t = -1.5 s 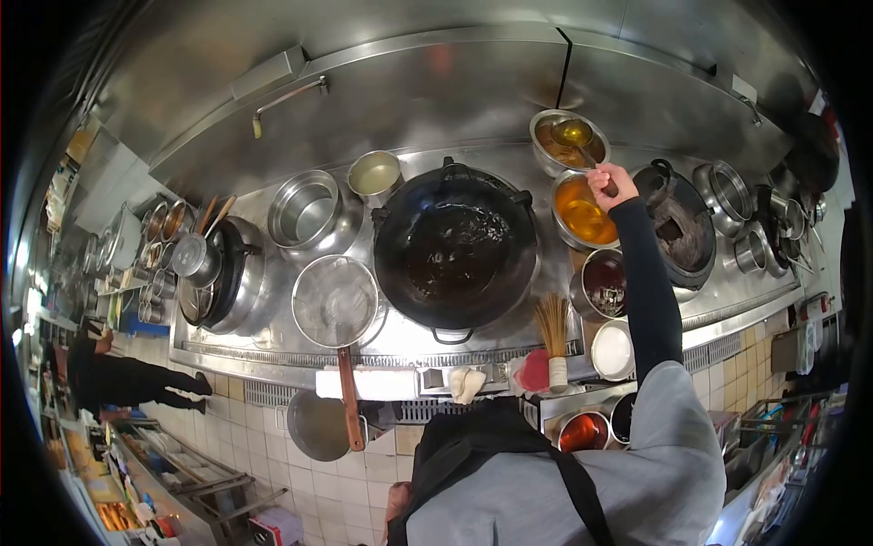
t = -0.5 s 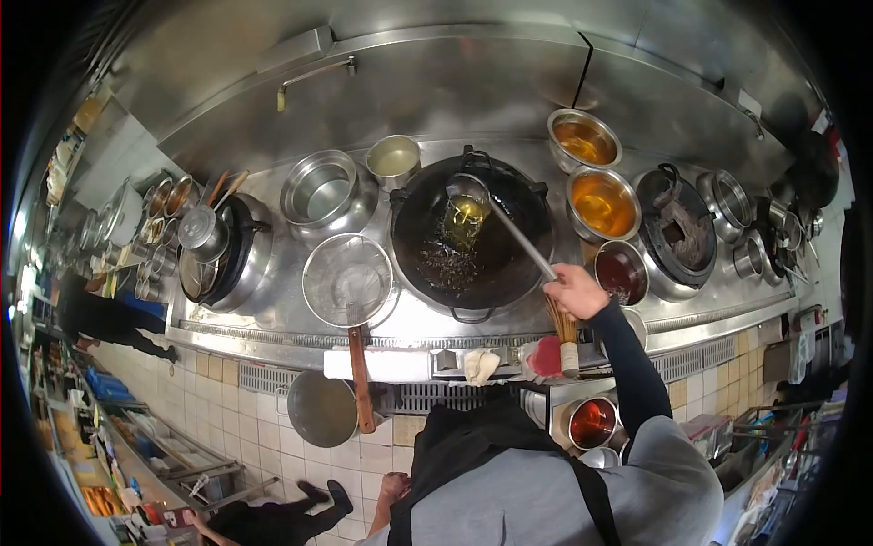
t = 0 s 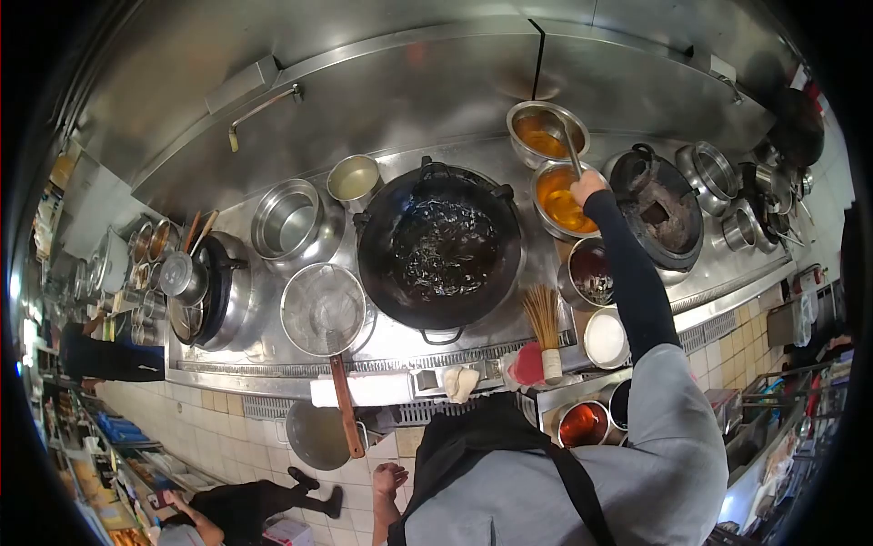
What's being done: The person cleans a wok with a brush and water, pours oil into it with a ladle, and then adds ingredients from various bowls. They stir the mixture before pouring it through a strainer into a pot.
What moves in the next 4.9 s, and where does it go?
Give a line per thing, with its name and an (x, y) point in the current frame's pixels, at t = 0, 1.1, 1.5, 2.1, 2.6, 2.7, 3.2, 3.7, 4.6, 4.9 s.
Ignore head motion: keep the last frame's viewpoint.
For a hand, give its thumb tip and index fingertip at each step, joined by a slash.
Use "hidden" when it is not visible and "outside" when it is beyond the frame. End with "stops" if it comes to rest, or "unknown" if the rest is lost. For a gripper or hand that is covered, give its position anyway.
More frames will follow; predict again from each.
long-handled metal ladle: (562, 134) (432, 187) (439, 252) (565, 134) (558, 137) (555, 132) (440, 146) (435, 252) (556, 143) (557, 132)
left hand: (393, 466)/(396, 465) (391, 478)/(394, 476) (406, 492)/(409, 490) (400, 470)/(402, 468) (421, 489)/(424, 487) (420, 489)/(423, 488) (398, 480)/(400, 478) (419, 501)/(419, 499) (415, 480)/(419, 479) (415, 485)/(416, 481)
right hand: (576, 182)/(582, 186) (508, 220)/(482, 228) (495, 318)/(502, 327) (578, 184)/(582, 191) (583, 144)/(588, 149) (576, 142)/(582, 148) (507, 177)/(484, 185) (488, 302)/(494, 310) (588, 151)/(579, 158) (581, 149)/(588, 154)

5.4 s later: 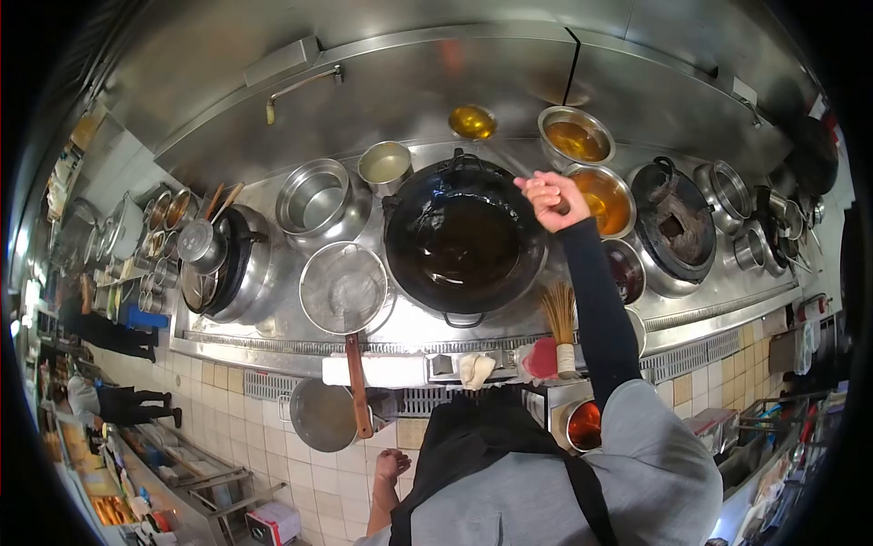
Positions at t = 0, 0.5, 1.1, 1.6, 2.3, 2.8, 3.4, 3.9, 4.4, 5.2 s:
long-handled metal ladle: (483, 134) (469, 226) (578, 127) (581, 146) (510, 121) (470, 223) (579, 114) (584, 146) (561, 122) (476, 224)
left hand: (398, 453)/(400, 452) (413, 486)/(412, 484) (391, 446)/(394, 444) (418, 487)/(420, 487) (401, 467)/(403, 464) (409, 477)/(414, 476) (400, 452)/(403, 451) (420, 477)/(420, 480) (410, 455)/(413, 455) (414, 472)/(416, 467)
right hand: (542, 174)/(521, 180) (520, 280)/(524, 288) (597, 197)/(602, 195) (606, 149)/(610, 153) (567, 158)/(547, 164) (524, 270)/(526, 276) (603, 191)/(609, 188) (609, 152)/(611, 157) (594, 148)/(593, 154) (530, 282)/(538, 291)

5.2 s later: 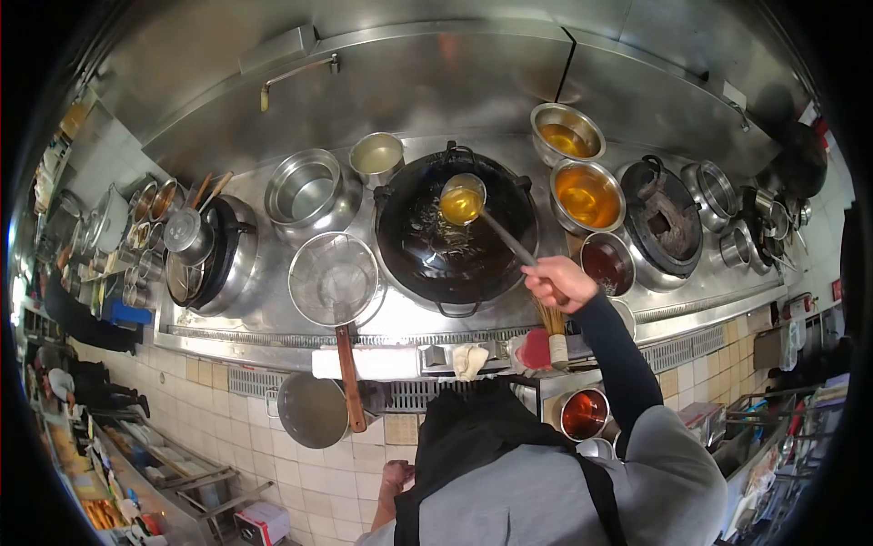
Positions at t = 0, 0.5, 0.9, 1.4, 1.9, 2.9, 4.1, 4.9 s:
long-handled metal ladle: (477, 210) (564, 112) (586, 135) (580, 132) (505, 120) (504, 158) (580, 135) (460, 154)
left hand: (408, 467)/(409, 462) (393, 440)/(396, 439) (408, 465)/(411, 467) (409, 461)/(411, 457) (405, 460)/(408, 459) (403, 452)/(404, 453) (407, 453)/(408, 451) (402, 470)/(407, 473)
right hand: (530, 268)/(538, 277) (597, 210)/(593, 211) (587, 166)/(589, 172) (605, 143)/(606, 149) (559, 153)/(538, 158) (568, 275)/(564, 266) (605, 144)/(600, 147) (525, 191)/(503, 197)

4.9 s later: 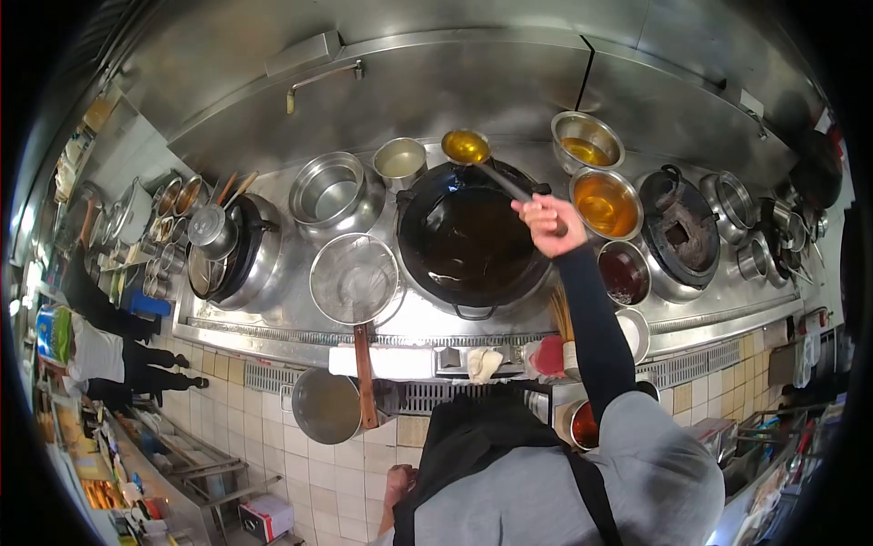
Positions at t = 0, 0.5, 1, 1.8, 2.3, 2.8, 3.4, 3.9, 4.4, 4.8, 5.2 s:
long-handled metal ladle: (479, 160) (500, 218) (595, 135) (589, 146) (578, 119) (484, 158) (499, 230) (573, 276) stops
mesh strainer with wooden handle: (355, 284) (355, 284) (355, 284) (355, 284) (355, 284) (355, 284) (355, 284) (353, 283) (341, 288) (296, 287) (353, 194)
left hand: (410, 469)/(415, 472) (409, 460)/(412, 459) (404, 443)/(407, 443) (413, 455)/(415, 454) (417, 466)/(419, 463) (412, 467)/(417, 469) (387, 441)/(392, 442) (351, 385)/(370, 382) (356, 392)/(357, 388) (322, 384)/(306, 371) (355, 355)/(344, 334)
right hand: (541, 197)/(520, 203) (555, 302)/(552, 298) (621, 187)/(614, 190) (618, 155)/(620, 159) (611, 140)/(611, 146) (547, 185)/(522, 192) (530, 339)/(537, 321) (540, 362)/(562, 343) (536, 384)/(557, 367) stops

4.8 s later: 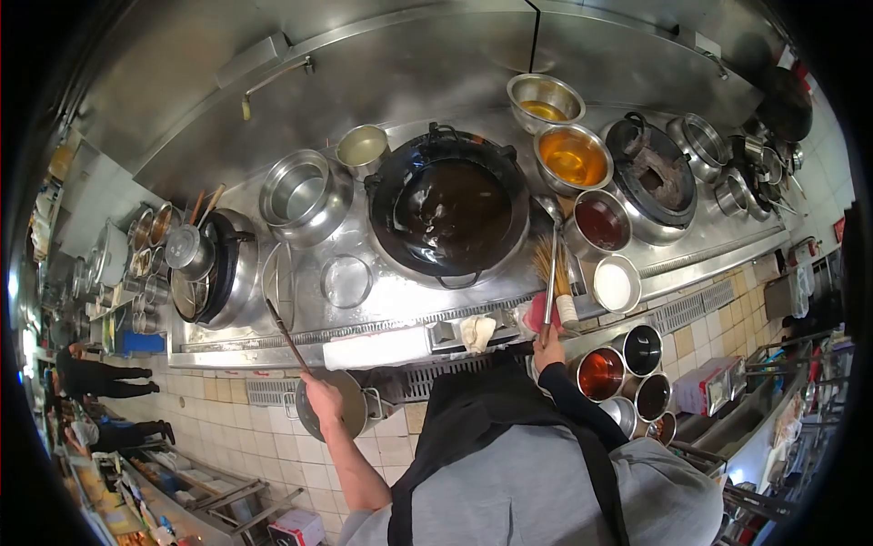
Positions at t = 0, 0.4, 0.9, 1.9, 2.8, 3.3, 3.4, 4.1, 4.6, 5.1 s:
mesh strainer with wooden handle: (278, 289) (319, 186) (433, 210) (384, 176) (421, 187) (421, 214) (432, 217) (407, 194) (289, 252) (337, 264)
left hand: (319, 380)/(302, 370) (345, 341)/(331, 322) (426, 324)/(423, 317) (382, 302)/(368, 285) (422, 297)/(420, 288) (412, 331)/(411, 322) (420, 330)/(419, 323) (394, 325)/(403, 314) (307, 375)/(285, 355) (362, 362)/(362, 357)

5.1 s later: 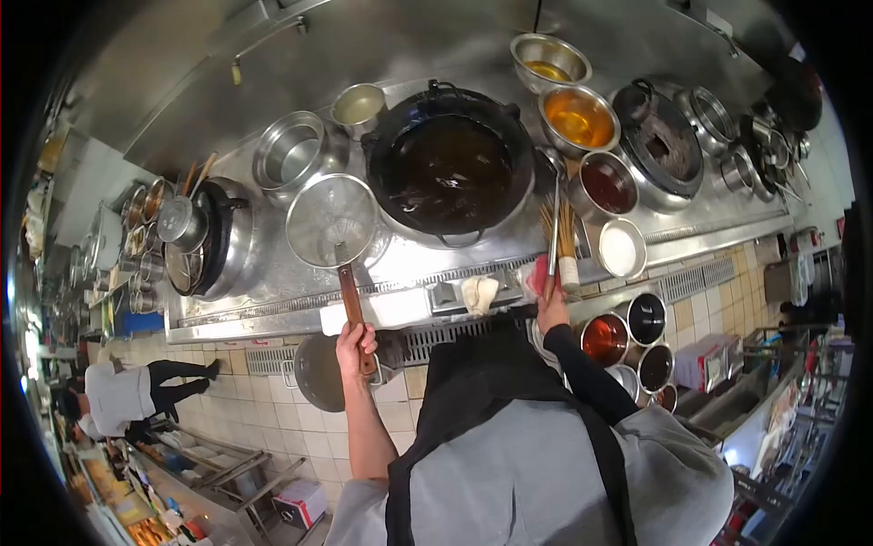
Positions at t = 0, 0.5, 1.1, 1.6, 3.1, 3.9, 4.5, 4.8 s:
crumpled cream cloth: (479, 293) (479, 293) (479, 293) (505, 319) (570, 374) stops
metal tray of pale raw meat: hidden hidden hidden (624, 541) outside outside stops
small metal seasoning spoon: hidden hidden hidden hidden (586, 492) (586, 492) (586, 491) (603, 497)
left hand: (360, 326)/(360, 321) (352, 340)/(352, 336) (474, 300)/(455, 285) (507, 333)/(500, 304) (461, 357)/(458, 350) (478, 400)/(478, 396) (468, 401)/(468, 395) (405, 406)/(405, 404)
right hand: (542, 299)/(556, 288) (533, 333)/(538, 333) (532, 317)/(530, 320) (541, 359)/(538, 359) outside outside (584, 505)/(584, 505) (615, 504)/(617, 501)

